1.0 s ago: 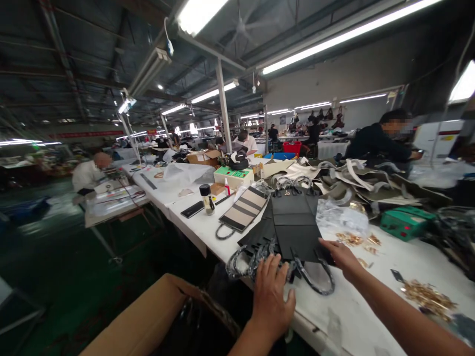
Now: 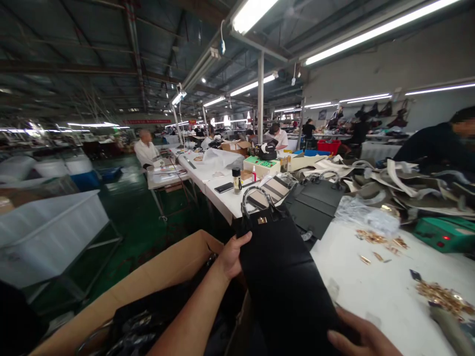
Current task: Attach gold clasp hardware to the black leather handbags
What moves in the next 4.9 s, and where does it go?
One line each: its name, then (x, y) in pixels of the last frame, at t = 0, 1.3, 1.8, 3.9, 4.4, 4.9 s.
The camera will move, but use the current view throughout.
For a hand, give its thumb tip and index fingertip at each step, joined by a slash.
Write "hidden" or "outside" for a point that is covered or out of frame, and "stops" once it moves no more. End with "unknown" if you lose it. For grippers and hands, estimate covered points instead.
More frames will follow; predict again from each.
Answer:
black leather handbag with gold lock: (286, 287) (311, 281) (314, 280) (302, 282) hidden hidden
left hand: (254, 234)/(260, 231) (285, 251)/(286, 248) (287, 253)/(277, 246) (260, 255)/(262, 255) unknown
right hand: (333, 319)/(323, 291) (310, 254)/(303, 238) (334, 267)/(325, 266) unknown

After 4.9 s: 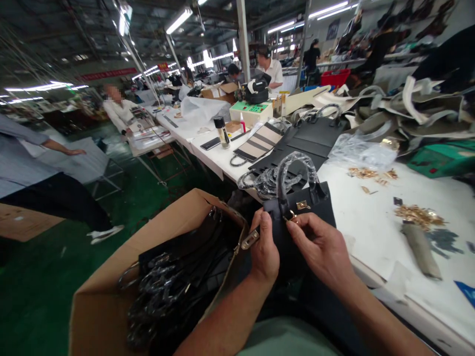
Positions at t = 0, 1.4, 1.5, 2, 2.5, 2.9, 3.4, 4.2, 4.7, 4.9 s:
black leather handbag with gold lock: hidden (308, 241) (309, 241) (306, 242) (306, 241) (309, 242) (308, 241) (317, 243) (314, 238) (320, 235)
small gold clasp piece: (292, 215) (289, 218) (289, 218) (291, 220) (289, 219) (293, 220) (296, 220) (303, 217) (296, 215) (297, 216)
right hand: (291, 224)/(292, 231) (292, 224)/(289, 223) (293, 226)/(289, 223) (294, 227)/(291, 224) (293, 227)/(290, 222) (295, 228)/(291, 226) (299, 227)/(296, 222) (302, 222)/(303, 216) (301, 219)/(299, 224) (307, 221)/(303, 226)

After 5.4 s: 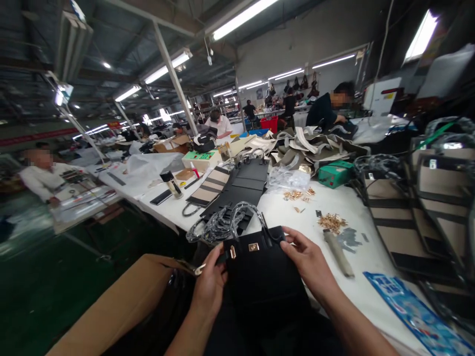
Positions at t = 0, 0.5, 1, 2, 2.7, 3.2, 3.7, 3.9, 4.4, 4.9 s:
black leather handbag with gold lock: (261, 272) (265, 262) (246, 266) (235, 268) (232, 297) (235, 298) (231, 307) (232, 313) (230, 328) (231, 331)
small gold clasp piece: (233, 252) (235, 237) (217, 258) (207, 269) hidden hidden (199, 343) (199, 352) outside outside
small gold clasp piece: hidden hidden hidden hidden hidden hidden (291, 212) (276, 212) (234, 283) (231, 292)
left hand: (222, 247)/(225, 242) (244, 216)/(234, 193) (232, 246)/(242, 237) (212, 253)/(230, 250) (231, 281)/(239, 276) (231, 271)/(229, 279) (233, 270)/(230, 278) (232, 273)/(230, 281) (233, 275)/(231, 285) (239, 278)/(235, 287)
right hand: (283, 240)/(281, 226) (278, 233)/(272, 230) (249, 238)/(257, 239) (251, 248)/(245, 238) (237, 276)/(235, 268) (293, 207)/(293, 205) (288, 215)/(293, 216) (277, 215)/(281, 218) (236, 286)/(235, 288) (237, 297)/(231, 294)

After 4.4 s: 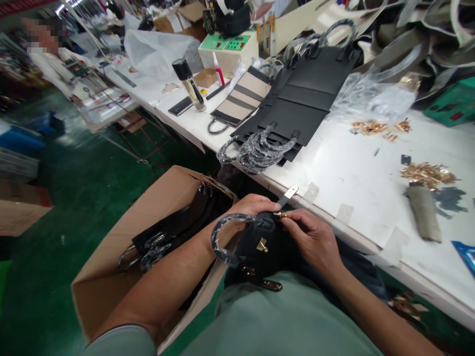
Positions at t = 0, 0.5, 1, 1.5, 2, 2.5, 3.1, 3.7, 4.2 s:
black leather handbag with gold lock: (275, 252) (278, 256) (282, 252) (286, 254) (287, 254) (292, 253) (292, 255) (296, 258) (259, 238)
small gold clasp piece: (249, 271) (254, 277) (257, 270) (258, 271) (264, 273) (264, 270) hidden hidden (226, 242)
small gold clasp piece: (280, 215) (278, 223) (284, 218) (288, 221) (286, 222) (291, 219) (285, 219) (296, 228) (260, 186)
left hand: (281, 207)/(273, 214) (291, 214)/(280, 218) (266, 214)/(275, 216) (281, 235)/(284, 220) (284, 231)/(288, 218) (288, 231)/(291, 219) (291, 232)/(294, 220) (294, 240)/(297, 224) (249, 187)/(255, 176)
right hand: (284, 219)/(281, 220) (285, 230)/(278, 225) (290, 226)/(285, 219) (289, 227)/(282, 219) (293, 227)/(284, 221) (299, 224)/(288, 216) (294, 224)/(286, 220) (303, 230)/(296, 207) (269, 262)/(269, 233)

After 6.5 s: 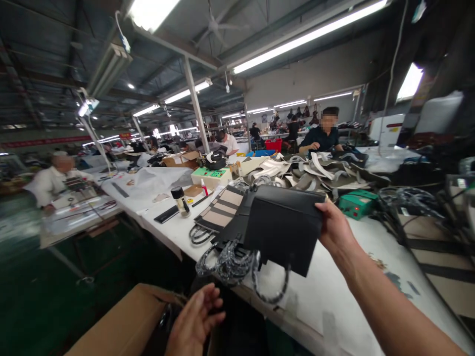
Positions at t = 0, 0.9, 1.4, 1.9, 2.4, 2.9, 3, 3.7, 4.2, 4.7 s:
black leather handbag: (282, 229) (283, 263) (309, 322) (317, 305) (320, 313) (323, 317) (322, 314) (305, 322) (310, 326) (313, 325)
small gold clasp piece: hidden hidden hidden hidden hidden (327, 229) (326, 230) (297, 281) (299, 286) (302, 289)
right hand: (313, 207)/(313, 204) (328, 313)/(324, 307) (342, 348)/(327, 323) (336, 232)/(332, 230) (328, 230)/(330, 230) (328, 233)/(328, 232) (327, 233)/(329, 233) (298, 282)/(301, 281) (300, 291)/(303, 292) (303, 295)/(306, 296)

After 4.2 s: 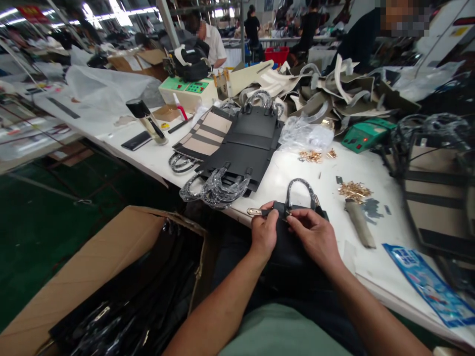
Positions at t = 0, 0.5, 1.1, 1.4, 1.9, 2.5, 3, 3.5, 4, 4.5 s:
black leather handbag: (293, 242) (298, 244) (303, 251) (303, 251) (301, 248) (302, 254) (303, 253) (302, 251) (296, 232) (292, 237)
small gold clasp piece: (288, 213) (291, 216) (293, 221) (292, 223) (290, 220) (293, 223) (291, 223) (288, 222) (278, 196) hidden
left hand: (275, 211)/(275, 203) (279, 215)/(281, 205) (284, 220)/(285, 210) (286, 222)/(289, 211) (287, 220)/(289, 209) (285, 223)/(288, 218) (288, 224)/(295, 223) (283, 219)/(281, 211) (274, 193)/(272, 191) (272, 203)/(269, 186)
right hand: (289, 217)/(290, 216) (291, 220)/(293, 221) (294, 225)/(294, 222) (295, 225)/(293, 223) (291, 220)/(293, 216) (294, 227)/(292, 223) (294, 227)/(291, 224) (291, 221)/(291, 224) (326, 209)/(321, 211) (330, 169)/(327, 165)

